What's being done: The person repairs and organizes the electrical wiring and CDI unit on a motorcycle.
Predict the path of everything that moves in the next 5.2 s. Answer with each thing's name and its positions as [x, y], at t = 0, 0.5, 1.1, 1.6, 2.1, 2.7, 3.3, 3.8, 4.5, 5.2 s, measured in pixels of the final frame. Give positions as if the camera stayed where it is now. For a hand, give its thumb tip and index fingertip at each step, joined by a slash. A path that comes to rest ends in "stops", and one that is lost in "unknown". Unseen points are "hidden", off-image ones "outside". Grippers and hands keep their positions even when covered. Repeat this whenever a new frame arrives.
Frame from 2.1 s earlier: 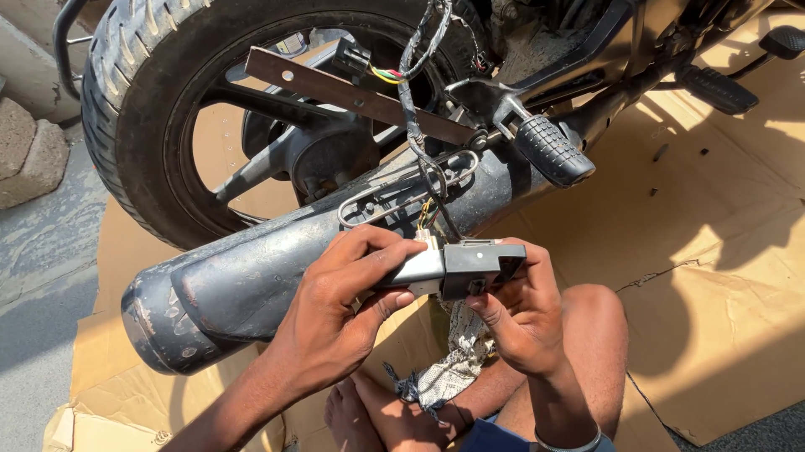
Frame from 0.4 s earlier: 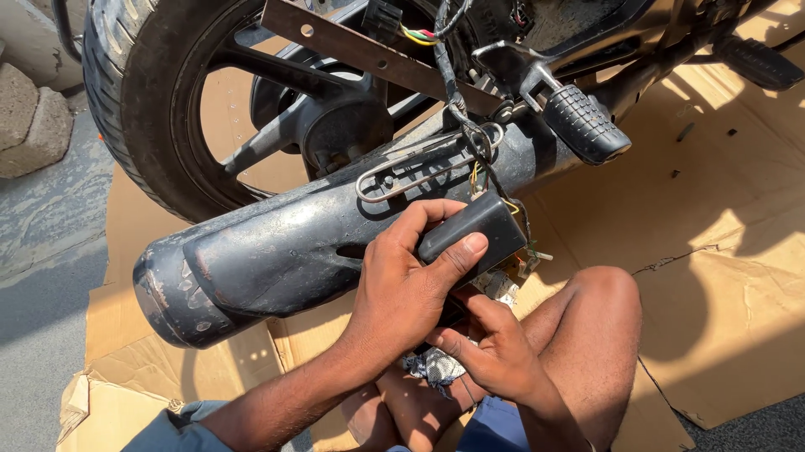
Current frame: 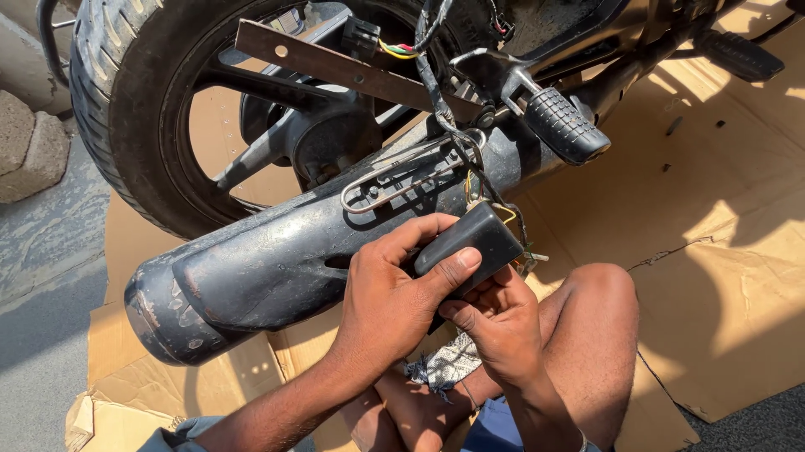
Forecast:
grey CDI box with wired connectors: [470, 247] [468, 250] [481, 239] [493, 240] [487, 246] [486, 257] [507, 264] [527, 261] [524, 259] [520, 262]
black rubber CDI sleeve: [444, 311] [447, 306] [457, 294] [467, 283] [456, 290] [441, 276] [425, 260] [458, 235] [448, 224] [446, 225]
left hand: [473, 257]/[465, 231] [470, 270]/[459, 228] [454, 283]/[453, 239] [476, 314]/[476, 239] [450, 297]/[444, 249] [442, 305]/[448, 276] [437, 265]/[445, 215] [493, 244]/[465, 213] [484, 227]/[482, 215] [476, 217]/[475, 217]
right hand: [450, 305]/[458, 257] [454, 302]/[466, 250] [487, 271]/[477, 245] [519, 226]/[480, 215] [522, 237]/[449, 227] [497, 262]/[467, 220] [537, 233]/[470, 227] [560, 223]/[501, 241] [560, 227]/[502, 233] [561, 226]/[499, 234]

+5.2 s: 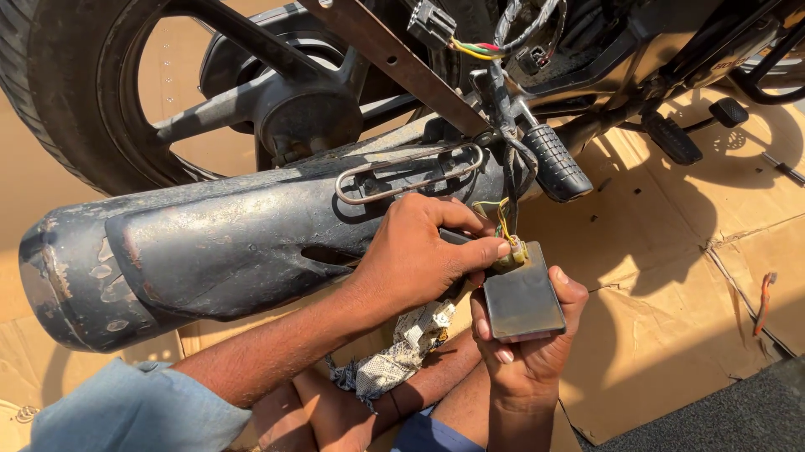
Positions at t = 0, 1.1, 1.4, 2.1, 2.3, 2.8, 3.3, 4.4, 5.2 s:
grey CDI box with wired connectors: [522, 294] [508, 297] [508, 297] [511, 310] [508, 305] [509, 286] [508, 268] [514, 253] [498, 256]
black rubber CDI sleeve: [457, 241] [458, 243] [461, 243] [443, 249] [446, 246] [437, 251] [424, 258] [492, 264] [489, 272]
left hand: [495, 242]/[487, 239] [487, 260]/[478, 241] [488, 258]/[481, 252] [490, 272]/[488, 265] [490, 261]/[489, 260] [481, 240]/[479, 236] [473, 257]/[479, 242] [509, 287]/[508, 224] [529, 300]/[516, 227]
right hand: [563, 265]/[500, 260] [552, 273]/[494, 264] [551, 272]/[494, 265] [553, 281]/[486, 272] [550, 278]/[488, 270] [551, 259]/[492, 247] [562, 263]/[509, 245] [536, 255]/[513, 249] [502, 261]/[508, 258]

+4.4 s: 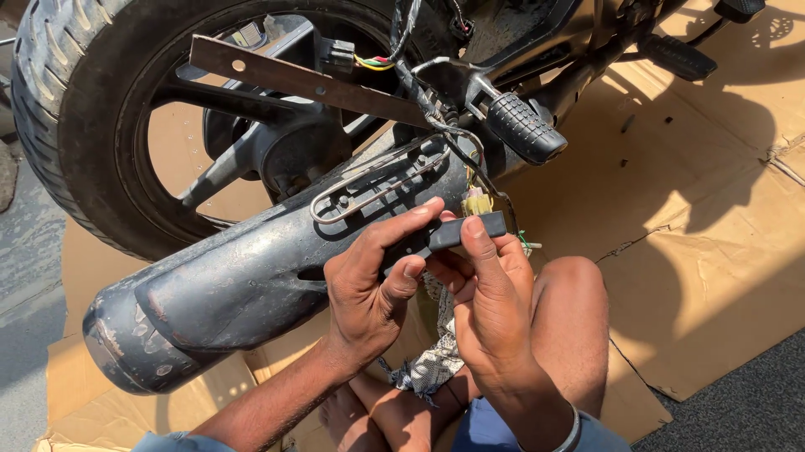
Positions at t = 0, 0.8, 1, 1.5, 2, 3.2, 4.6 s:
grey CDI box with wired connectors: [467, 231] [457, 238] [458, 246] [470, 243] [470, 230] [465, 244] [437, 249]
black rubber CDI sleeve: [409, 249] [414, 256] [423, 263] [438, 262] [444, 251] [468, 277] [443, 270]
left hand: [421, 265]/[422, 210] [451, 272]/[434, 211] [456, 280]/[432, 202] [425, 300]/[437, 234] [413, 277]/[435, 210] [468, 309]/[415, 204] [456, 283]/[411, 202]
right hand: [482, 228]/[469, 227] [458, 241]/[470, 237] [464, 245]/[469, 246] [499, 241]/[480, 235] [498, 237]/[486, 241] [501, 224]/[463, 223] [454, 235]/[457, 225]

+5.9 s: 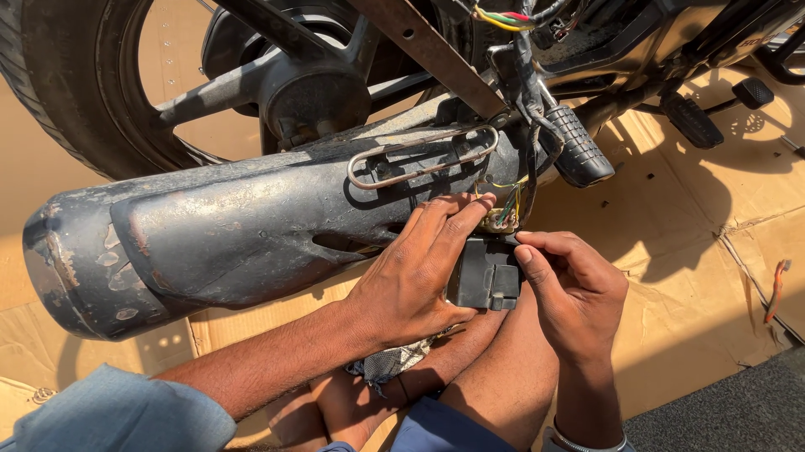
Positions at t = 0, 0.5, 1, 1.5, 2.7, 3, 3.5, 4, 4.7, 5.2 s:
grey CDI box with wired connectors: [491, 252] [484, 253] [486, 255] [491, 252] [496, 254] [509, 249] [511, 252] [504, 255] [510, 261] [514, 264]
black rubber CDI sleeve: [488, 274] [482, 274] [485, 274] [491, 275] [503, 275] [523, 268] [529, 265] [518, 281] [530, 291] [526, 283]
left hand: [494, 308]/[488, 196] [484, 316]/[482, 204] [489, 317]/[477, 200] [482, 338]/[475, 199] [496, 265]/[473, 191] [496, 230]/[484, 221] [522, 250]/[503, 248] [524, 335]/[496, 222] [512, 341]/[496, 245] [514, 334]/[498, 247]
right hand: [522, 252]/[523, 235] [518, 257]/[518, 238] [521, 252]/[517, 239] [527, 247]/[517, 234] [536, 246]/[529, 237] [522, 289]/[547, 235] [506, 297]/[562, 234] [543, 320]/[551, 229] [551, 342]/[523, 219] [538, 329]/[514, 220]

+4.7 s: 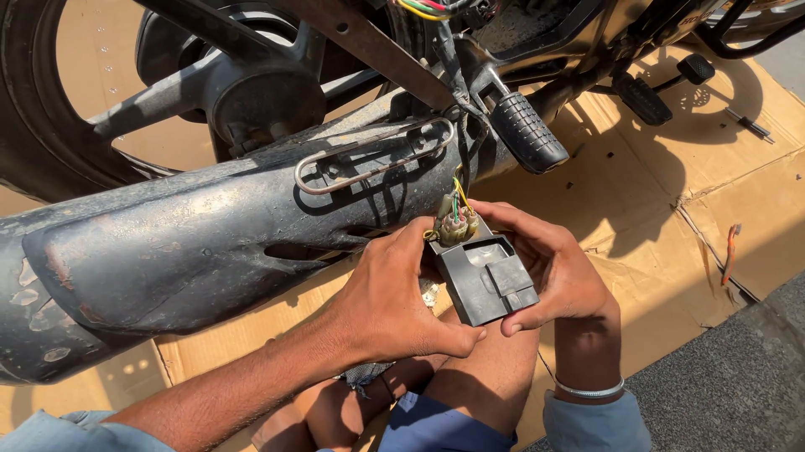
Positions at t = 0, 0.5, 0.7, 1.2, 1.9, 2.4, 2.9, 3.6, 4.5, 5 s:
grey CDI box with wired connectors: [467, 250] [471, 253] [476, 254] [473, 246] [475, 261] [473, 268] [470, 265] [464, 246] [476, 248] [470, 251]
black rubber CDI sleeve: [488, 279] [484, 271] [487, 273] [480, 263] [483, 279] [481, 286] [477, 286] [476, 269] [488, 279] [482, 280]
left hand: [471, 332]/[452, 235] [472, 325]/[454, 236] [459, 319]/[460, 245] [470, 313]/[469, 220] [461, 333]/[469, 258] [456, 336]/[469, 261] [453, 338]/[466, 269] [469, 256]/[466, 221] [472, 280]/[469, 220] [473, 280]/[465, 231]
right hand: [511, 330]/[479, 205] [498, 318]/[470, 207] [528, 324]/[475, 209] [532, 294]/[493, 208] [534, 303]/[499, 230] [543, 305]/[506, 246] [533, 306]/[504, 241] [488, 276]/[480, 243] [497, 290]/[491, 252] [494, 289]/[486, 251]

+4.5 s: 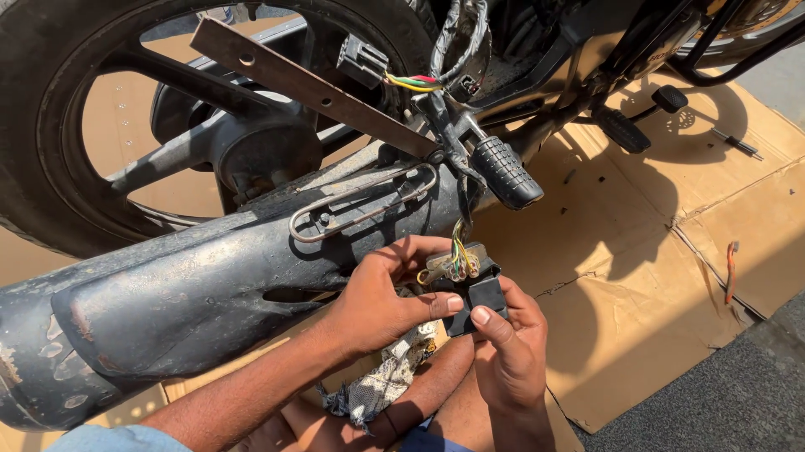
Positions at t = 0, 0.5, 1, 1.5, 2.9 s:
left hand: [456, 303]/[452, 248] [456, 304]/[448, 258] [472, 271]/[472, 258] [475, 271]/[478, 249] [487, 260]/[481, 285]
right hand: [482, 312]/[476, 277] [480, 311]/[472, 276] [476, 308]/[476, 294] [477, 313]/[469, 307] [486, 311]/[466, 293]

